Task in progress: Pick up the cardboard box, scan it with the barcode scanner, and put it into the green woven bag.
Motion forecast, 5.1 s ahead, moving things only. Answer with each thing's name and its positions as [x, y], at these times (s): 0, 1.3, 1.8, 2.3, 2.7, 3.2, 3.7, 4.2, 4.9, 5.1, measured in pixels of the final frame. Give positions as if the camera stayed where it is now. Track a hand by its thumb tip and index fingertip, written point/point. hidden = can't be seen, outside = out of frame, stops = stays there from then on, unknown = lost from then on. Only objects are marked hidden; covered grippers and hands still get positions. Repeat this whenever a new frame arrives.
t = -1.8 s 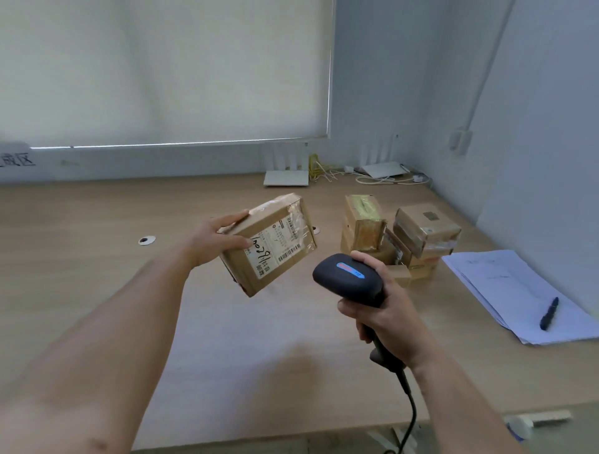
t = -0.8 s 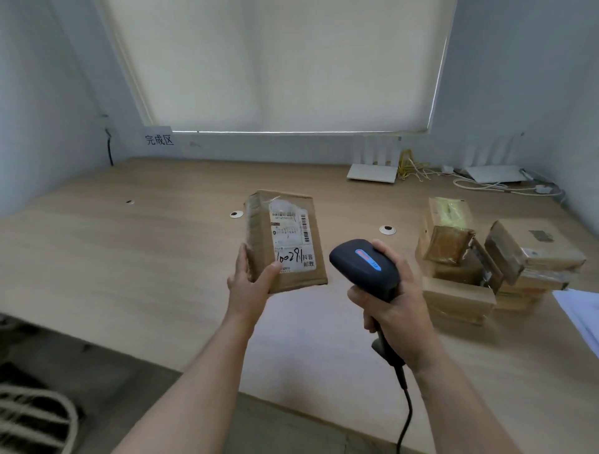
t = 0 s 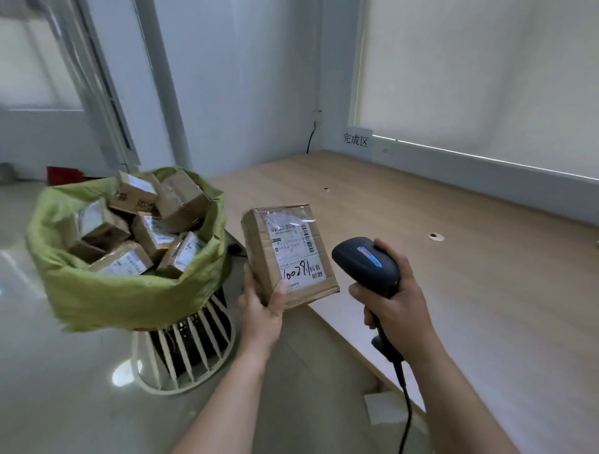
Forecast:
black barcode scanner: [370, 268] [193, 178] [146, 166] [158, 174] [182, 177] [259, 193] [398, 252] outside outside outside
large flat cardboard box with clear tape: [290, 256] [104, 178] [54, 164] [76, 171] [88, 174] [88, 174] hidden hidden hidden hidden
left hand: [289, 281]/[254, 256] [111, 190]/[74, 188] [70, 180]/[28, 163] [95, 178]/[70, 168] [135, 186]/[124, 174] [226, 204]/[220, 186] [356, 250]/[352, 223] [542, 333]/[542, 293] outside outside
right hand: [354, 293]/[371, 242] [187, 193]/[190, 163] [139, 179]/[147, 153] [150, 188]/[160, 163] [175, 192]/[182, 165] [250, 207]/[261, 176] [379, 266]/[406, 231] outside outside outside

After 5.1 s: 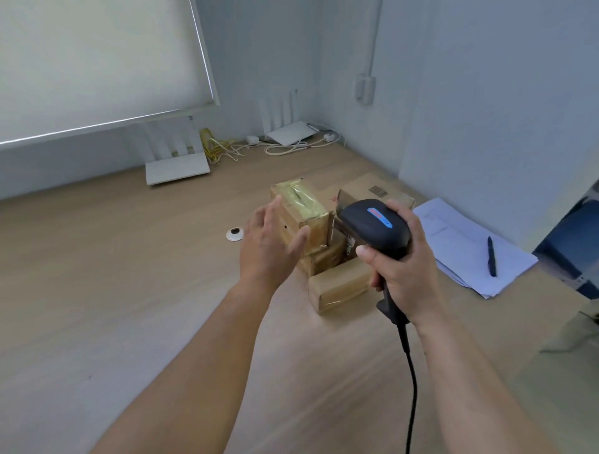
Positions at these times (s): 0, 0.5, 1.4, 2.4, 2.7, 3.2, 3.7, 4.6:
black barcode scanner: [376, 229] [388, 201] [303, 221] [218, 232] [208, 262] [182, 291] [143, 332] outside
cardboard box with yellowish tape: [302, 212] [301, 201] [226, 237] [158, 253] [85, 248] [63, 270] [63, 315] hidden
left hand: [304, 225]/[276, 193] [340, 199]/[295, 185] [229, 256]/[178, 255] [180, 298]/[100, 249] [119, 288]/[3, 254] [89, 316]/outside [90, 364]/outside unknown
right hand: [359, 250]/[381, 203] [375, 220]/[388, 179] [291, 245]/[299, 193] [211, 265]/[208, 201] [201, 297]/[193, 230] [177, 328]/[164, 260] [133, 378]/[124, 302] unknown

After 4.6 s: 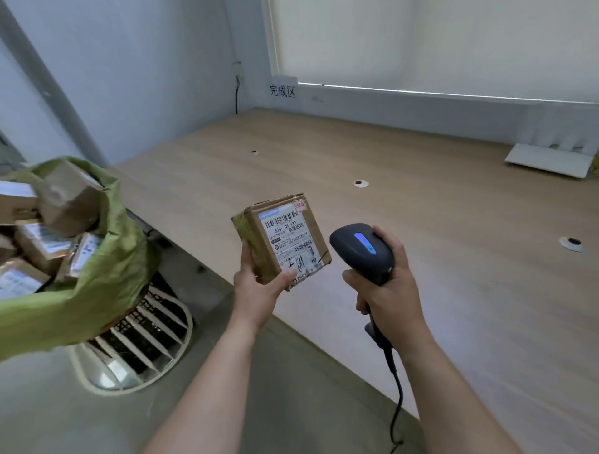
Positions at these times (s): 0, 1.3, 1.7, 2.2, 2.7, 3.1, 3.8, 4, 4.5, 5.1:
black barcode scanner: [364, 254] [44, 191] [10, 197] [18, 205] [75, 203] [183, 229] [492, 330] [593, 339] outside outside
cardboard box with yellowish tape: [282, 241] outside outside outside outside hidden hidden hidden hidden hidden
left hand: [295, 269]/[268, 236] outside outside outside [48, 212]/[29, 187] [155, 232]/[141, 196] [392, 287]/[389, 240] [471, 291]/[468, 243] outside outside
right hand: [346, 274]/[369, 227] [36, 212]/[39, 174] [6, 218]/[2, 179] [14, 225]/[13, 188] [76, 223]/[66, 185] [177, 250]/[179, 208] [449, 338]/[516, 305] [538, 340]/outside outside outside

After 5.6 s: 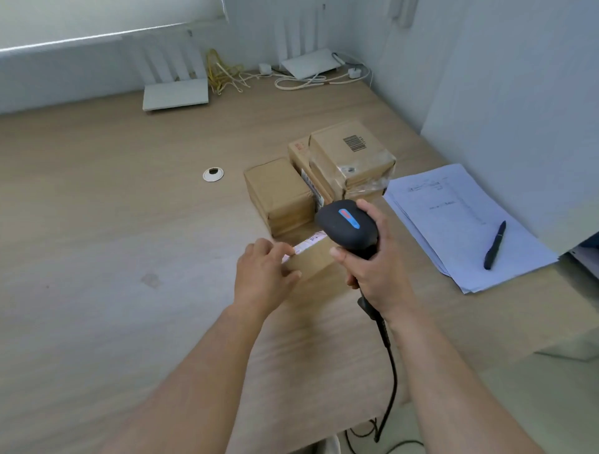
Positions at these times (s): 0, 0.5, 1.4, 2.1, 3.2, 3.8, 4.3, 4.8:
black barcode scanner: [350, 228] [364, 235] [263, 230] [127, 259] outside hidden hidden hidden
small narrow cardboard box marked 3753: [309, 256] [323, 289] [176, 225] [74, 222] outside hidden hidden hidden
left hand: [297, 267]/[291, 250] [323, 307]/[297, 276] [177, 242]/[165, 224] [84, 240]/[73, 220] outside unknown
right hand: [332, 251]/[354, 202] [348, 257]/[369, 210] [244, 260]/[261, 201] [119, 293]/[109, 227] outside unknown

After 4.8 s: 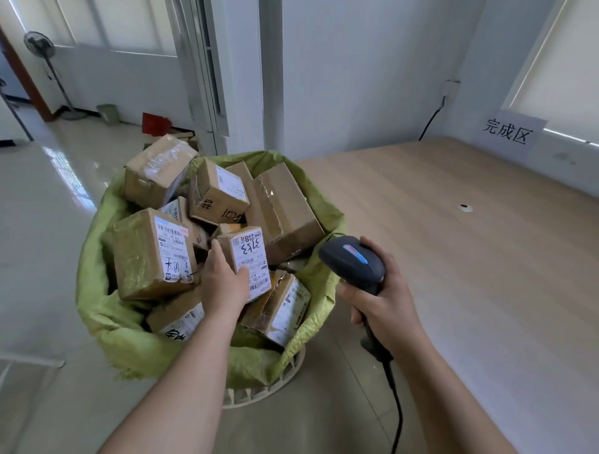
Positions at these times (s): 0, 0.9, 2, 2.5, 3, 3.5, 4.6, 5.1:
black barcode scanner: [356, 264] [585, 398] hidden hidden hidden hidden hidden hidden
small narrow cardboard box marked 3753: [243, 264] [257, 283] hidden hidden hidden hidden hidden hidden
left hand: [241, 264]/[210, 236] [446, 341]/[416, 291] unknown
right hand: [339, 287]/[357, 239] [552, 423]/[596, 368] unknown

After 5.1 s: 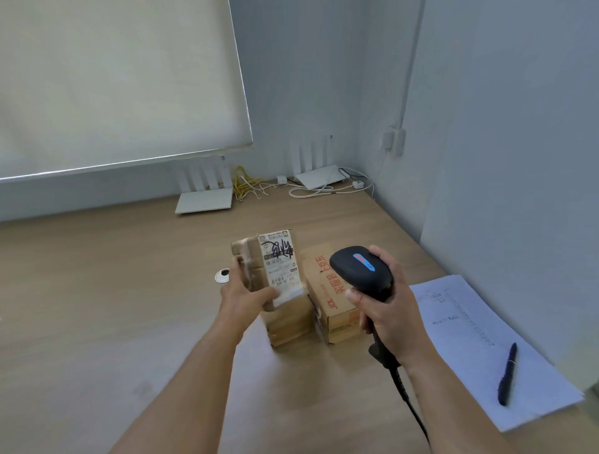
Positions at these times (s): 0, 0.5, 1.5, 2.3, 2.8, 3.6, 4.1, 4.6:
black barcode scanner: [364, 273] [264, 296] [204, 326] [236, 342] [226, 350] [202, 368] outside hidden
cardboard box with black-scribbled label: [270, 269] [206, 277] [165, 297] [155, 295] [154, 304] [142, 370] outside hidden
left hand: [276, 294]/[252, 259] [217, 304]/[184, 266] [174, 328]/[145, 284] [167, 328]/[126, 280] [164, 339]/[121, 288] [149, 405]/[108, 358] outside unknown
right hand: [348, 293]/[365, 248] [248, 326]/[258, 271] [183, 360]/[200, 297] [219, 377]/[227, 312] [206, 391]/[216, 318] [187, 403]/[194, 334] outside unknown

